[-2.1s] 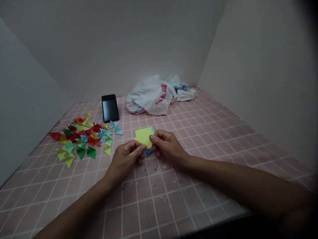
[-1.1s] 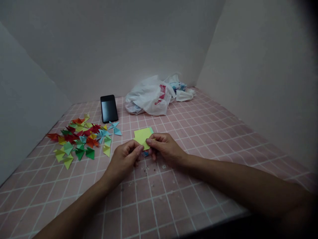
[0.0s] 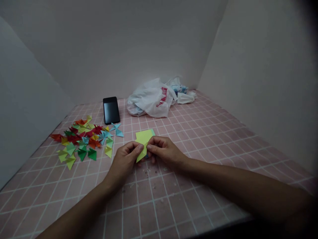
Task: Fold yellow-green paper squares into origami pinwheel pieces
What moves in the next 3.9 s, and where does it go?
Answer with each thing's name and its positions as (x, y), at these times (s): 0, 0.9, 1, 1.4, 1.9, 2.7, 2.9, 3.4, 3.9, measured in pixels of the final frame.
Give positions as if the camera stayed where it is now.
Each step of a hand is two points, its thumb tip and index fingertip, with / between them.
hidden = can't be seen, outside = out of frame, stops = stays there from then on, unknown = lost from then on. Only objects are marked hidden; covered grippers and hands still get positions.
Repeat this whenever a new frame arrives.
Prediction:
yellow-green origami paper piece: (143, 152) (142, 152) (142, 152) (143, 153) (145, 155) (146, 152) (146, 146) (147, 146) (142, 141)
left hand: (146, 145)/(145, 152) (145, 146)/(143, 153) (145, 146)/(143, 153) (146, 146)/(143, 154) (150, 149)/(147, 156) (149, 151)/(144, 158) (144, 146)/(139, 152) (146, 146)/(142, 154) (135, 137)/(135, 142)
right hand: (145, 147)/(149, 151) (145, 147)/(148, 152) (145, 148)/(148, 152) (146, 148)/(149, 152) (145, 147)/(151, 153) (144, 147)/(152, 153) (148, 139)/(153, 146) (148, 141)/(154, 148) (146, 144)/(151, 149)

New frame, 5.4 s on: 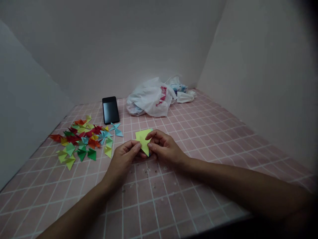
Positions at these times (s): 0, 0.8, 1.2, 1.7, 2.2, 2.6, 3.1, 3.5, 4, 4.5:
left hand: (144, 144)/(144, 147) (144, 146)/(138, 141) (144, 146)/(139, 140) (145, 146)/(141, 144) (146, 149)/(141, 147) (143, 148)/(141, 147) (143, 148)/(140, 146) (143, 144)/(139, 145) (141, 144)/(137, 146) (140, 144)/(137, 146)
right hand: (147, 145)/(146, 141) (147, 147)/(145, 139) (147, 147)/(145, 140) (146, 147)/(144, 141) (147, 148)/(148, 146) (147, 149)/(150, 143) (146, 148)/(149, 148) (147, 145)/(148, 149) (146, 151)/(146, 143) (146, 151)/(146, 141)

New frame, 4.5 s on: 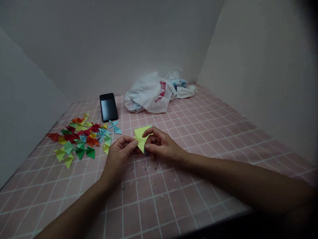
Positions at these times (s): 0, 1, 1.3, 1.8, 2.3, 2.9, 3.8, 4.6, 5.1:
left hand: (139, 141)/(135, 144) (141, 141)/(139, 145) (141, 141)/(140, 144) (144, 142)/(142, 141) (144, 144)/(142, 142) (143, 144)/(140, 143) (142, 143)/(137, 140) (142, 144)/(135, 138) (144, 145)/(136, 139)
right hand: (145, 148)/(144, 138) (147, 144)/(146, 144) (147, 143)/(146, 142) (146, 141)/(147, 140) (147, 143)/(147, 142) (144, 145)/(146, 143) (148, 144)/(147, 142) (147, 140)/(148, 140) (143, 145)/(145, 144)

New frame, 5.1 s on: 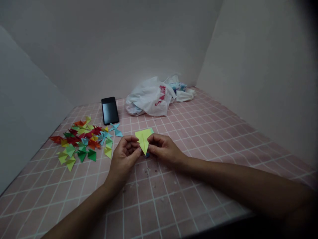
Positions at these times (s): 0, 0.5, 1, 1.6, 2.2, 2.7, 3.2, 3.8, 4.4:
left hand: (145, 148)/(137, 141) (144, 147)/(139, 141) (144, 147)/(143, 144) (142, 144)/(140, 145) (139, 143)/(139, 145) (140, 147)/(139, 149) (143, 148)/(143, 150) (147, 148)/(141, 143) (142, 149)/(140, 148)
right hand: (144, 147)/(146, 147) (145, 145)/(147, 147) (147, 143)/(149, 145) (146, 142)/(152, 146) (146, 142)/(153, 149) (144, 148)/(146, 145) (146, 147)/(147, 151) (148, 146)/(150, 150) (149, 150)/(147, 152)

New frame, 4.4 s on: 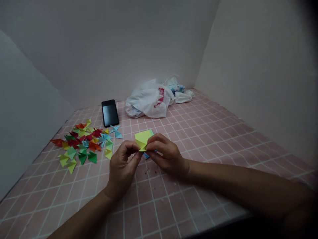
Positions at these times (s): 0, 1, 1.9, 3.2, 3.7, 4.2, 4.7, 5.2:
yellow-green origami paper piece: (142, 146) (141, 150) (142, 152) (141, 148) (144, 150) (142, 155) (143, 151) (143, 149)
left hand: (142, 150)/(139, 150) (143, 152)/(138, 153) (139, 156)/(140, 158) (144, 149)/(135, 141) (146, 149)/(143, 155) (144, 148)/(141, 154) (143, 145)/(142, 154) (146, 149)/(144, 158)
right hand: (148, 151)/(146, 154) (148, 148)/(147, 143) (152, 147)/(148, 150) (143, 151)/(146, 153) (144, 148)/(148, 152) (143, 153)/(146, 157) (144, 150)/(149, 153) (144, 148)/(150, 151)

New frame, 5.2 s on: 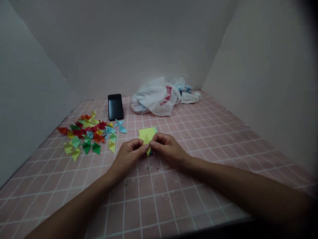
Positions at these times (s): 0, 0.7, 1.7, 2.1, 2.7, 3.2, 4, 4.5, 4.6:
left hand: (151, 144)/(148, 153) (147, 138)/(148, 148) (143, 138)/(143, 137) (143, 143)/(143, 147) (146, 148)/(147, 153) (146, 150)/(146, 156) (145, 140)/(145, 141) (147, 140)/(145, 143) (147, 141)/(145, 145)
right hand: (149, 143)/(154, 147) (154, 134)/(158, 139) (149, 143)/(153, 146) (149, 144)/(151, 141) (153, 147)/(152, 148) (153, 149)/(152, 151) (149, 143)/(153, 146) (147, 146)/(152, 148) (146, 146)/(152, 149)

